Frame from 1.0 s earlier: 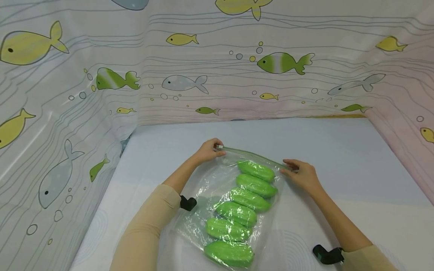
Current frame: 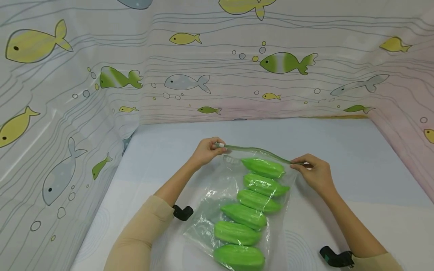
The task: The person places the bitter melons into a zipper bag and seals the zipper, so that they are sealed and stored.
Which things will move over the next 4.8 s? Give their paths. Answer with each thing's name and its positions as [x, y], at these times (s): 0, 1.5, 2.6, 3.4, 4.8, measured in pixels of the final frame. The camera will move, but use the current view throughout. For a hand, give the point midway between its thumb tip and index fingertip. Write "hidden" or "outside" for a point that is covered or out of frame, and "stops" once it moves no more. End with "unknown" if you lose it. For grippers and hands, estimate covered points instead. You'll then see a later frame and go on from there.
clear zipper bag of green bitter melons: [244, 207] [249, 209] [251, 209] [253, 210] [255, 211]
left hand: [222, 149] [212, 147] [215, 142] [231, 145] [242, 152]
right hand: [289, 165] [301, 156] [307, 160] [280, 158] [249, 152]

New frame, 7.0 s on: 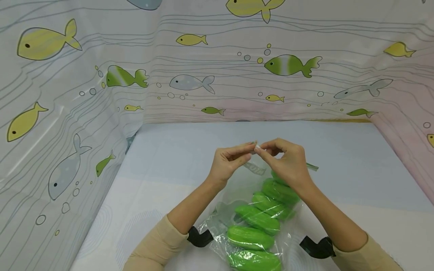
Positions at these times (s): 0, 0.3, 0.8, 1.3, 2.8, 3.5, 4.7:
left hand: [249, 151] [249, 150] [248, 148] [249, 150] [245, 151] [245, 152] [231, 149]
right hand: [255, 152] [255, 152] [257, 152] [256, 154] [258, 158] [255, 161] [272, 166]

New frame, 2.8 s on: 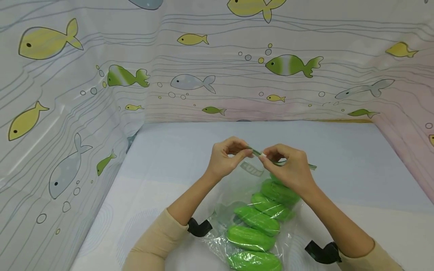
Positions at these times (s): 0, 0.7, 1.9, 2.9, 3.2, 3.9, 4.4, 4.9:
clear zipper bag of green bitter melons: [257, 211] [257, 212] [257, 212] [253, 213] [254, 213] [250, 212] stops
left hand: [246, 151] [245, 152] [231, 149] [222, 149] [221, 149] [213, 147] [209, 147] [208, 145]
right hand: [259, 158] [255, 161] [273, 166] [290, 165] [293, 165] [302, 165] stops

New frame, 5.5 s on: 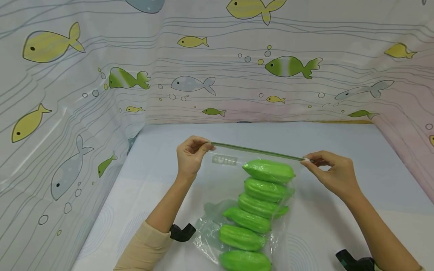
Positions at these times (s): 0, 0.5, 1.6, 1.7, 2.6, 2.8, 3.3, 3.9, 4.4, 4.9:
clear zipper bag of green bitter melons: [245, 209] [246, 209] [245, 208] [245, 208] [245, 204] [245, 204] [249, 202] [248, 197] [249, 197] [251, 189]
left hand: [207, 144] [207, 144] [212, 146] [213, 148] [229, 177] [238, 193] [251, 222] [254, 218] [256, 224] [260, 213]
right hand: [303, 164] [302, 164] [298, 160] [298, 159] [289, 159] [288, 159] [289, 157] [286, 150] [286, 162] [287, 155]

